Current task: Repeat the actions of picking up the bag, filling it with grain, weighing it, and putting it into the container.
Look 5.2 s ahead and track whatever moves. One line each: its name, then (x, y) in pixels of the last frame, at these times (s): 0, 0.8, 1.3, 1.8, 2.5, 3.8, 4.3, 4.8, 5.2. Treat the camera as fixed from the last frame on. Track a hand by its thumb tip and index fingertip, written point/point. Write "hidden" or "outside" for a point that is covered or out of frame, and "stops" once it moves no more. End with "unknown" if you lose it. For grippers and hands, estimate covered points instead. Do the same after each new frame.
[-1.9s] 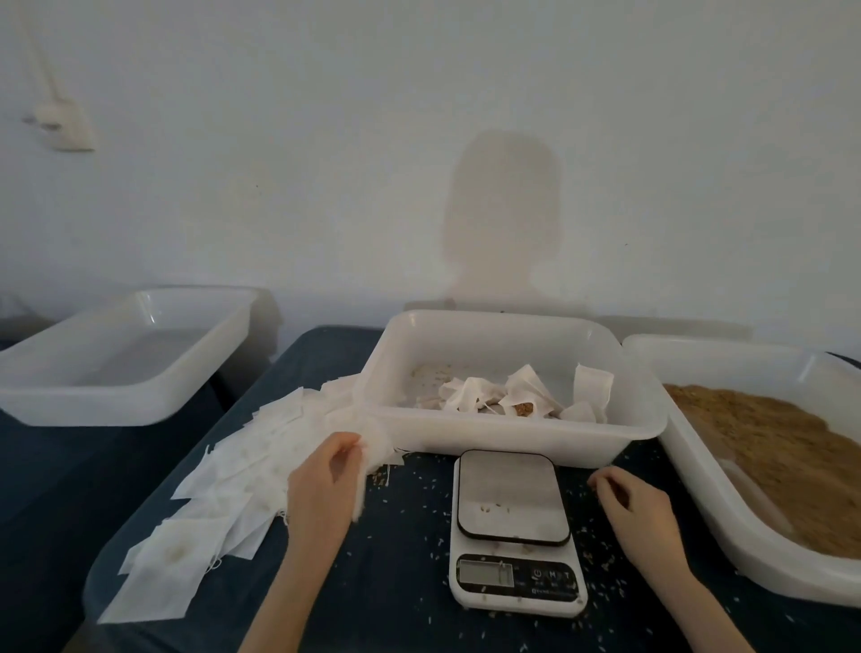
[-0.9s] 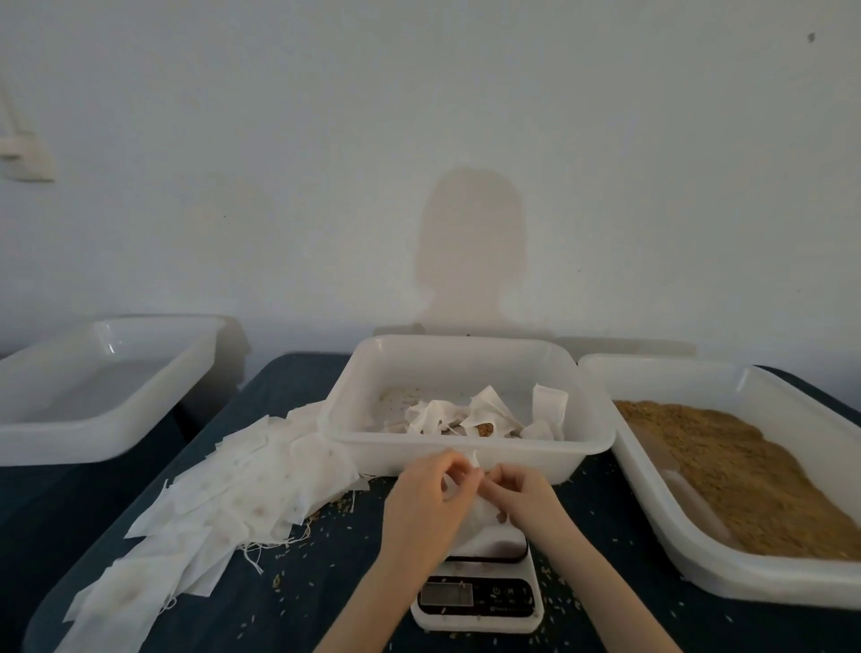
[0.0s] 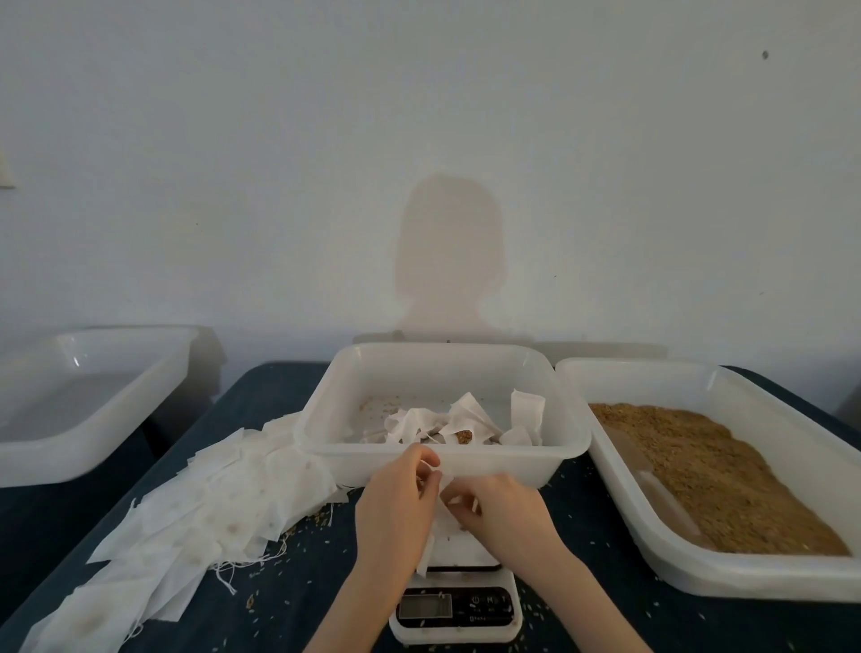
white drawstring filter bag: (441, 522) (458, 509) (482, 489) (557, 483) (586, 486) (466, 463) (460, 475) (454, 481) (452, 480)
clear plastic scoop: (643, 477) (643, 477) (643, 477) (644, 470) (691, 485) (570, 454) (533, 464) (500, 451) (480, 435)
left hand: (443, 465)/(443, 462) (472, 527)/(477, 476) (489, 504)/(485, 494) (565, 496)/(558, 494) (592, 500)/(580, 499) (477, 469)/(470, 450) (478, 484)/(465, 448) (489, 486)/(458, 469) (482, 479)/(447, 460)
right hand: (444, 496)/(434, 493) (461, 502)/(443, 506) (504, 480)/(500, 479) (648, 484)/(666, 493) (720, 480)/(741, 491) (656, 460)/(623, 438) (607, 453)/(572, 438) (562, 394)/(508, 383) (509, 382)/(497, 390)

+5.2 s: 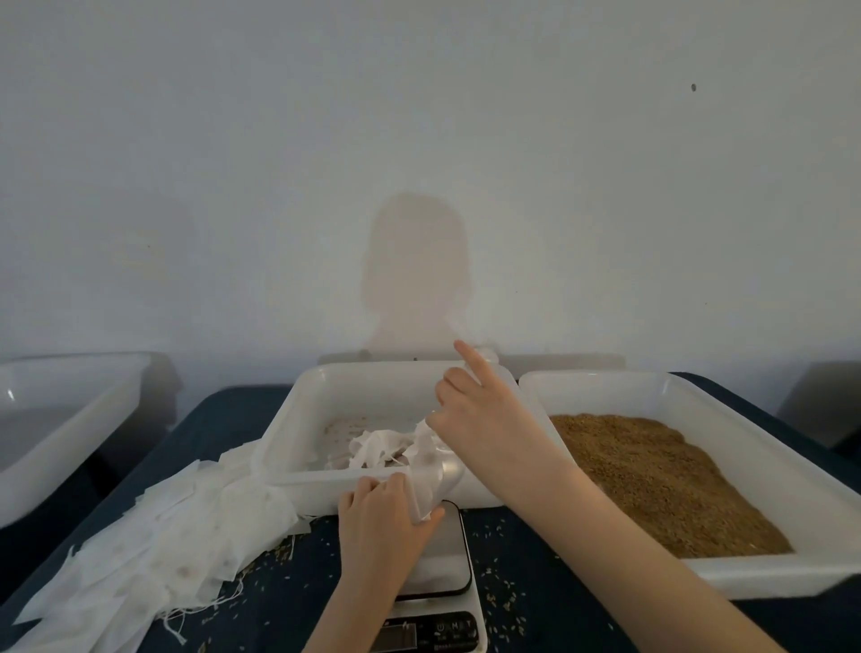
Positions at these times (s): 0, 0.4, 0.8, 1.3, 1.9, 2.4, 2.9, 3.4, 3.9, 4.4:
white drawstring filter bag: (416, 504) (389, 474) (413, 513) (419, 520) (404, 530) stops
clear plastic scoop: (439, 458) (465, 456) (581, 434) (593, 474) (603, 490) stops
left hand: (445, 500)/(410, 483) (407, 472)/(394, 456) (412, 506)/(418, 509) (421, 525)/(421, 513) (358, 514)/(365, 503) (333, 536)/(352, 548) (342, 546)/(358, 558) stops
right hand: (465, 403)/(455, 411) (547, 459)/(506, 414) (624, 473)/(622, 455) (629, 504)/(618, 505) (487, 530)/(484, 533) (490, 550)/(485, 552) stops

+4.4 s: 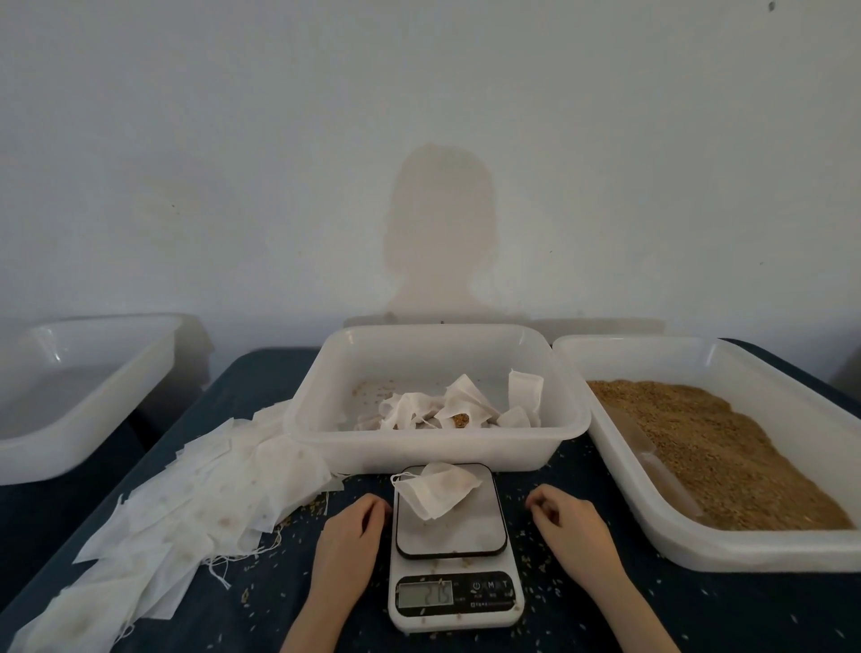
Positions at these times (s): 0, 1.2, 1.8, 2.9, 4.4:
white drawstring filter bag: (437, 491) (431, 491) (444, 451) (462, 419) (462, 419)
left hand: (381, 505)/(393, 519) (381, 504)/(393, 519) (381, 503)/(394, 518) (311, 486)/(315, 466) (383, 474)/(372, 471)
right hand: (529, 509)/(523, 513) (420, 518)/(419, 460) (441, 423)/(435, 427) (388, 490)/(376, 495) (375, 484)/(364, 478)

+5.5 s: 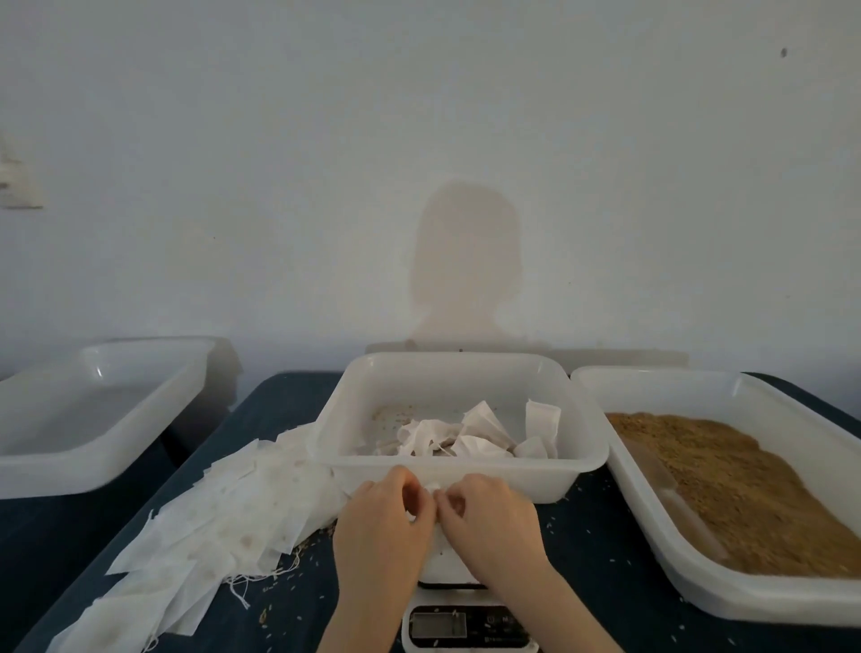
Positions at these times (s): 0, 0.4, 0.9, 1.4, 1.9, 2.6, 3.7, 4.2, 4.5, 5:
white drawstring filter bag: (436, 536) (461, 544) (461, 541) (478, 512) (501, 505) (513, 505) (518, 517) (487, 497) (470, 473) (470, 490)
clear plastic scoop: (667, 493) (667, 493) (667, 493) (667, 493) (661, 483) (700, 498) (668, 458) (645, 416) (577, 426) (550, 479)
left hand: (432, 485)/(423, 495) (462, 495)/(447, 514) (467, 499)/(463, 512) (507, 527)/(505, 492) (531, 520)/(519, 494) (535, 521)/(521, 507) (547, 523)/(539, 497) (516, 510)/(511, 488) (499, 489)/(484, 454) (505, 510)/(487, 455)
right hand: (433, 486)/(450, 521) (457, 499)/(462, 521) (465, 487)/(483, 513) (499, 483)/(505, 511) (671, 531)/(694, 531) (752, 486)/(761, 493) (720, 468)/(706, 462) (679, 426)/(674, 437) (661, 454)/(630, 425) (635, 482)/(598, 464)

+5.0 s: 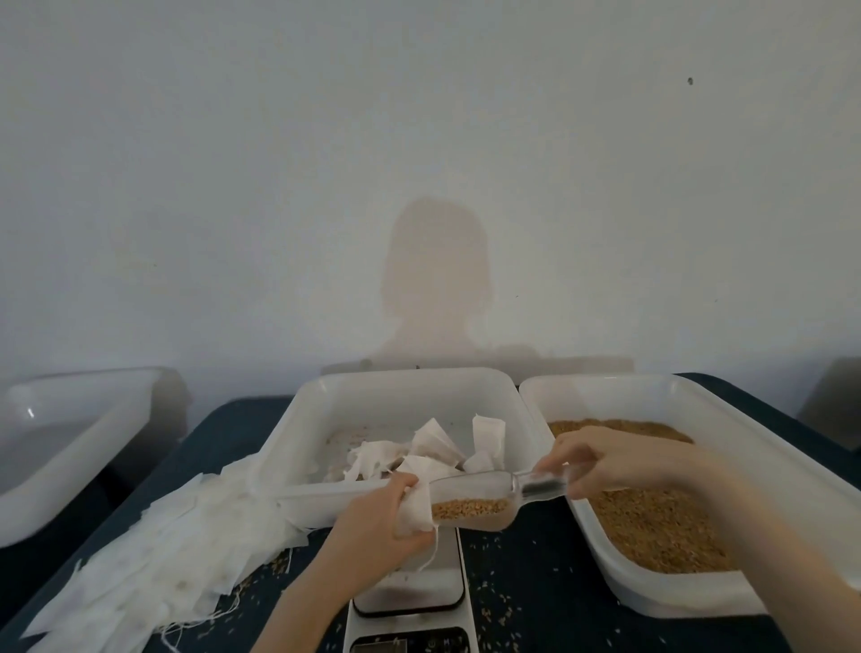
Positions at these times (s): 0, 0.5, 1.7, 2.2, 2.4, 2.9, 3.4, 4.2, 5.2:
white drawstring filter bag: (414, 512) (403, 517) (428, 528) (421, 541) (401, 544) (401, 544) (401, 544) (388, 536) (448, 505)
clear plastic scoop: (487, 495) (460, 486) (585, 435) (558, 455) (595, 494) (595, 494) (595, 494) (595, 494) (587, 476)
left hand: (442, 531)/(426, 476) (434, 534)/(416, 488) (413, 524)/(429, 516) (422, 534)/(427, 531) (364, 504)/(381, 516) (329, 541)/(346, 550) (337, 549)/(352, 557) (348, 545)/(347, 535) (449, 527)/(446, 492)
right hand: (562, 493)/(530, 477) (517, 448)/(483, 434) (620, 466)/(622, 457) (568, 454)/(571, 468) (505, 467)/(510, 489) (487, 531)/(487, 549) (487, 536)/(481, 546) (386, 512)/(397, 531) (588, 485)/(619, 502)

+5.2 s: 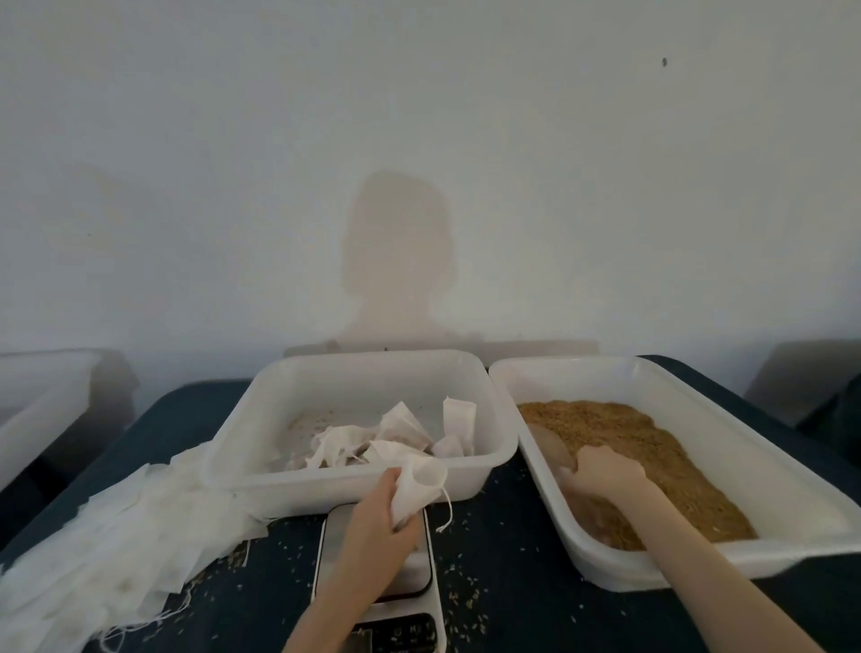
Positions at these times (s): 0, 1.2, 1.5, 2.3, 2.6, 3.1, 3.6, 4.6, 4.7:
white drawstring filter bag: (416, 490) (423, 503) (424, 505) (371, 492) (381, 504) (396, 514) (379, 506) (386, 534) (385, 529)
clear plastic scoop: (554, 456) (573, 420) (569, 421) (470, 455) (464, 477) (449, 473) (447, 451) (558, 466) (552, 459)
left hand: (417, 513)/(414, 477) (426, 527)/(432, 500) (428, 528)/(432, 498) (380, 512)/(377, 480) (401, 519)/(390, 489) (421, 523)/(403, 495) (395, 488)/(379, 471) (366, 549)/(389, 525) (344, 535)/(364, 517)
right hand: (555, 466)/(585, 481) (610, 448)/(604, 434) (609, 452)/(598, 432) (529, 468)/(510, 442) (524, 478)/(499, 455) (483, 425)/(449, 415) (500, 429)/(475, 413) (575, 470)/(592, 486) (555, 442)/(553, 440)

